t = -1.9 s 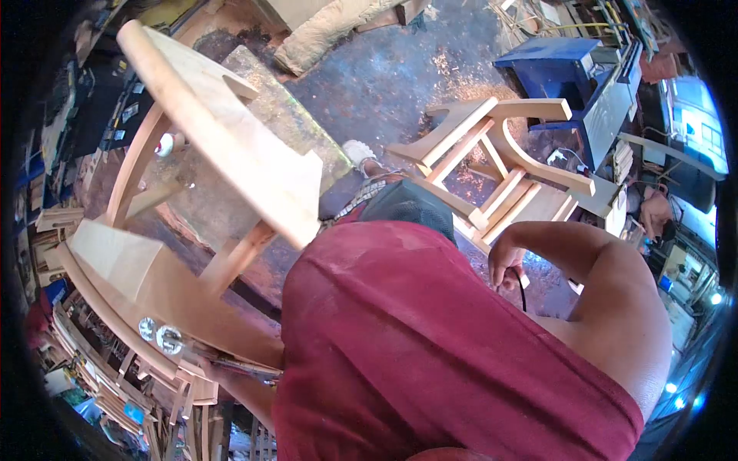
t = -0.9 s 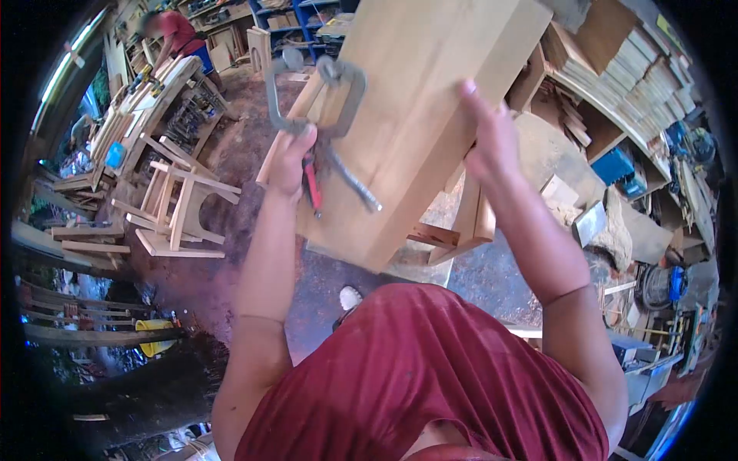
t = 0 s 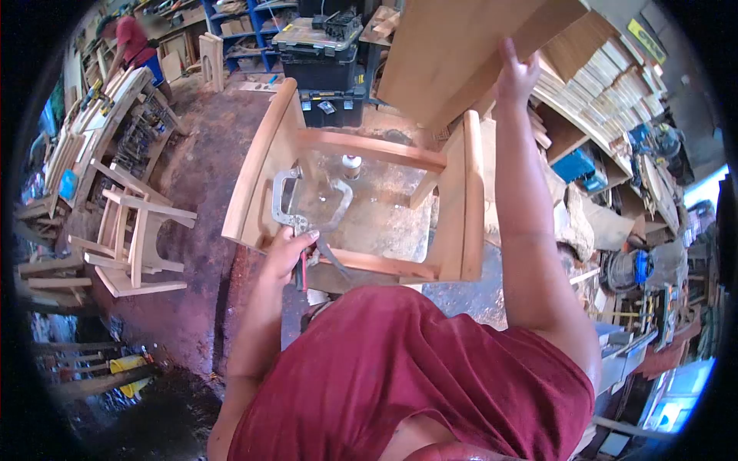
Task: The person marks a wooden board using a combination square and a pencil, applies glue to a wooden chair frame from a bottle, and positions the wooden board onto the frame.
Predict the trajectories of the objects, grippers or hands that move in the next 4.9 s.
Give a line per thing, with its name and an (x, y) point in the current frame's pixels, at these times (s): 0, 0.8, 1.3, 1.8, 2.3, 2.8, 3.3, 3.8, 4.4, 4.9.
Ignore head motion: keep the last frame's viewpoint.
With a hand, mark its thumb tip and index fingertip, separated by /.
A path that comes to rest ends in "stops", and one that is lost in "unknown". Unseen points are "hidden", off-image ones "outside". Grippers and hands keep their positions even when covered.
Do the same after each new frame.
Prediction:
wide light wooden board: (461, 46) (436, 68) (435, 75) (434, 77) (429, 82) (430, 83) (431, 81) (431, 80) (432, 85) (427, 89)
metal locking C-clamp with red lever: (309, 228) (309, 249) (305, 257) (305, 257) (287, 263) (290, 257) (292, 258) (324, 245) stops
left hand: (315, 231)/(315, 231) (309, 254)/(290, 250) (300, 261)/(287, 255) (298, 263)/(286, 255) (276, 267)/(267, 260) (280, 257)/(271, 250) (285, 261)/(268, 250) (363, 113)/(351, 101) (393, 103)/(386, 103) (379, 114)/(376, 111)
right hand: (507, 37)/(515, 28) (469, 61)/(473, 56) (464, 65)/(467, 59) (464, 65)/(467, 59) (464, 65)/(467, 58) (464, 66)/(467, 59) (465, 66)/(470, 60) (463, 67)/(464, 60) (468, 65)/(471, 64) (473, 60)/(473, 62)

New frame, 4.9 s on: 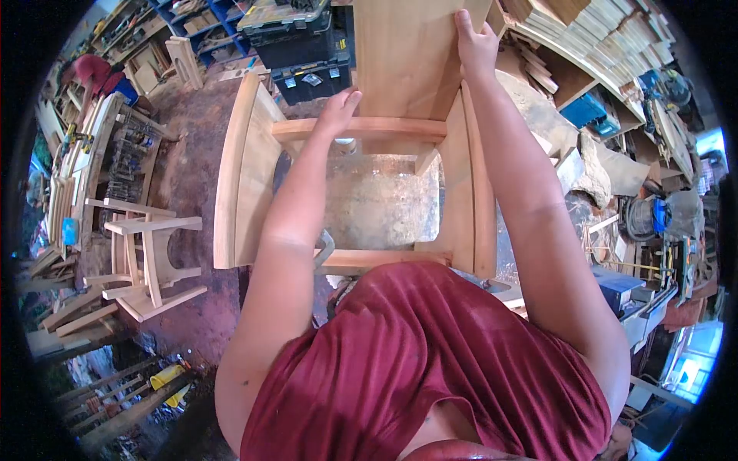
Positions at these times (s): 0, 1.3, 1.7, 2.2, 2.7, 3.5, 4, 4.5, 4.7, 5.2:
wide light wooden board: (411, 52) (407, 62) (407, 62) (408, 63) (407, 64) (407, 64) (408, 66) (412, 66) (412, 72) (411, 76)
metal locking C-clamp with red lever: (322, 255) (322, 255) (322, 255) (322, 255) (322, 255) (322, 255) (322, 255) (322, 255) (322, 255) (310, 271)
left hand: (359, 89)/(356, 84) (361, 97)/(359, 92) (360, 98)/(359, 95) (361, 97)/(360, 92) (362, 99)/(360, 92) (373, 127)/(363, 92) stops
right hand: (460, 11)/(460, 14) (457, 22)/(459, 23) (458, 24)/(457, 22) (457, 24)/(459, 24) (457, 23)/(457, 23) (456, 23)/(458, 24) (462, 23)/(469, 22) (360, 134)/(375, 131) (338, 220)/(355, 206) (324, 255)/(324, 242)

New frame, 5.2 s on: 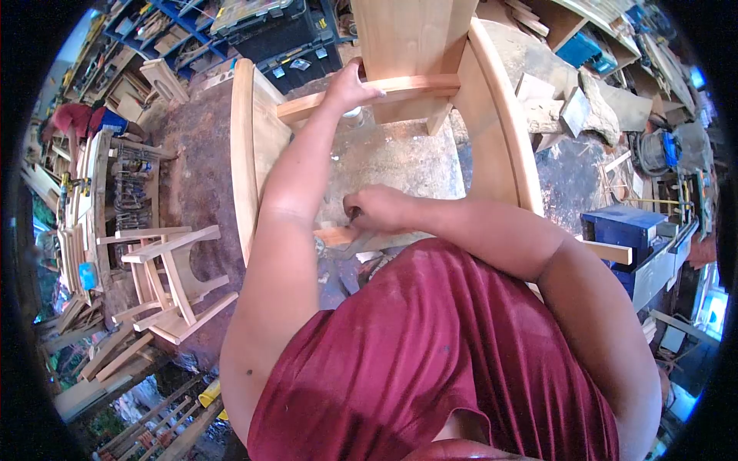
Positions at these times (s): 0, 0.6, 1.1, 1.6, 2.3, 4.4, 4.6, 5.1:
wide light wooden board: (412, 32) (411, 29) (405, 28) (405, 24) (397, 32) (390, 27) stops
metal locking C-clamp with red lever: (352, 248) (388, 219) (493, 285) (492, 322) (491, 333) hidden hidden hidden
right hand: (361, 229)/(358, 216) (431, 209)/(430, 192) (561, 255)/(547, 211) (463, 312)/(448, 291) (483, 346)/(484, 330) (342, 140)/(340, 130) (355, 155)/(365, 138) (411, 218)/(420, 202)

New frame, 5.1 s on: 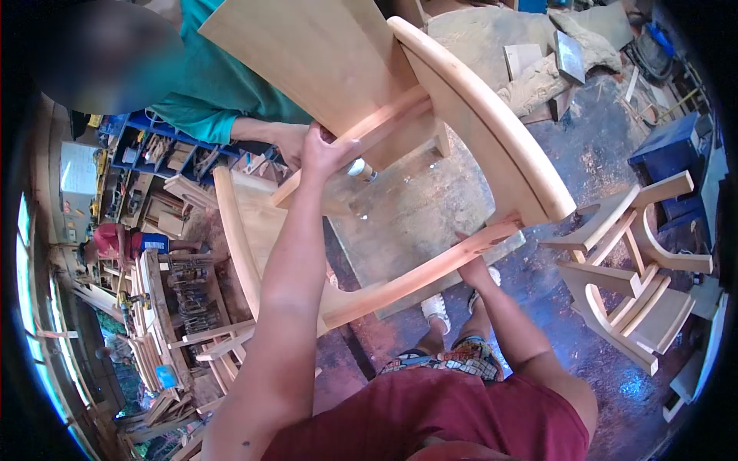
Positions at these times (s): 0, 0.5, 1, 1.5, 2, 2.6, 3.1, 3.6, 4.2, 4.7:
wide light wooden board: (323, 71) (324, 69) (321, 68) (320, 71) (317, 63) (320, 64) (336, 63) (328, 57) (321, 59) (321, 63)
right hand: (452, 252)/(455, 232) (446, 297)/(445, 278) (440, 299)/(439, 281) (402, 226)/(399, 214) (372, 209)/(362, 199) (391, 237)/(384, 233) (432, 333)/(416, 319) (340, 8)/outside (340, 22)/(357, 5) (356, 34)/(350, 15)

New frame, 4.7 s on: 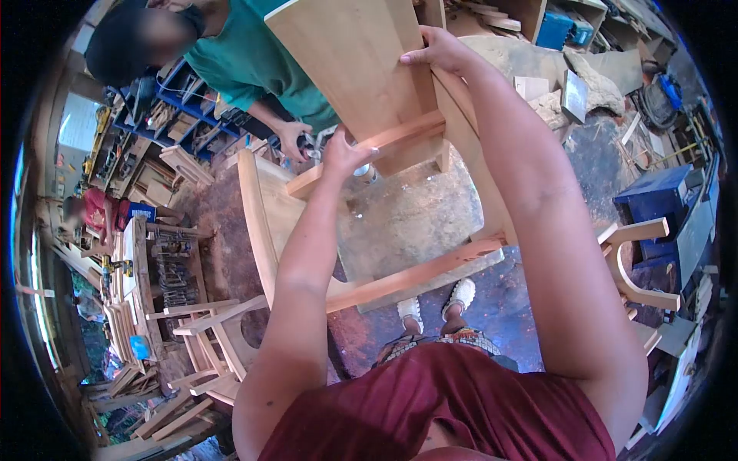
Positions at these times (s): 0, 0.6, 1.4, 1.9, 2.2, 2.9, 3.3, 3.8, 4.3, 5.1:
metal locking C-clamp with red lever: (314, 146) (314, 146) (314, 146) (314, 146) (314, 146) (314, 146) (314, 146) (366, 177) stops
right hand: (400, 59)/(397, 38) (403, 61)/(394, 39) (401, 62)/(394, 40) (401, 62)/(393, 40) (403, 63)/(393, 37) (402, 62)/(392, 32) (399, 58)/(399, 36) (372, 172)/(373, 165) (364, 169)/(365, 163) (362, 167)/(363, 167)

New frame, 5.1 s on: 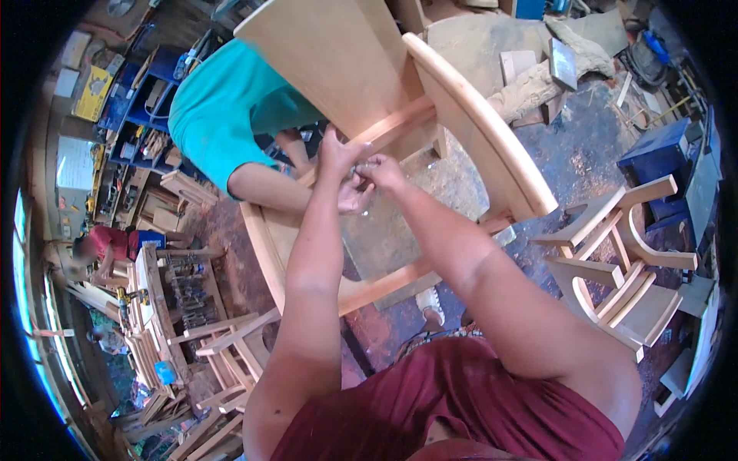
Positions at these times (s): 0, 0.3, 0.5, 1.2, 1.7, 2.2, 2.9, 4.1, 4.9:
wide light wooden board: (343, 74) (344, 56) (344, 56) (345, 71) (346, 66) (351, 63) stops
metal locking C-clamp with red lever: (359, 175) (360, 175) (361, 174) (362, 167) hidden hidden (355, 244) stops
right hand: (358, 164)/(358, 164) (357, 164)/(361, 164) (356, 164)/(364, 162) (351, 167)/(361, 162) (359, 188)/(363, 175) (393, 288)/(382, 271) (465, 172)/(456, 127) (453, 158)/(443, 109) (444, 128)/(431, 95)

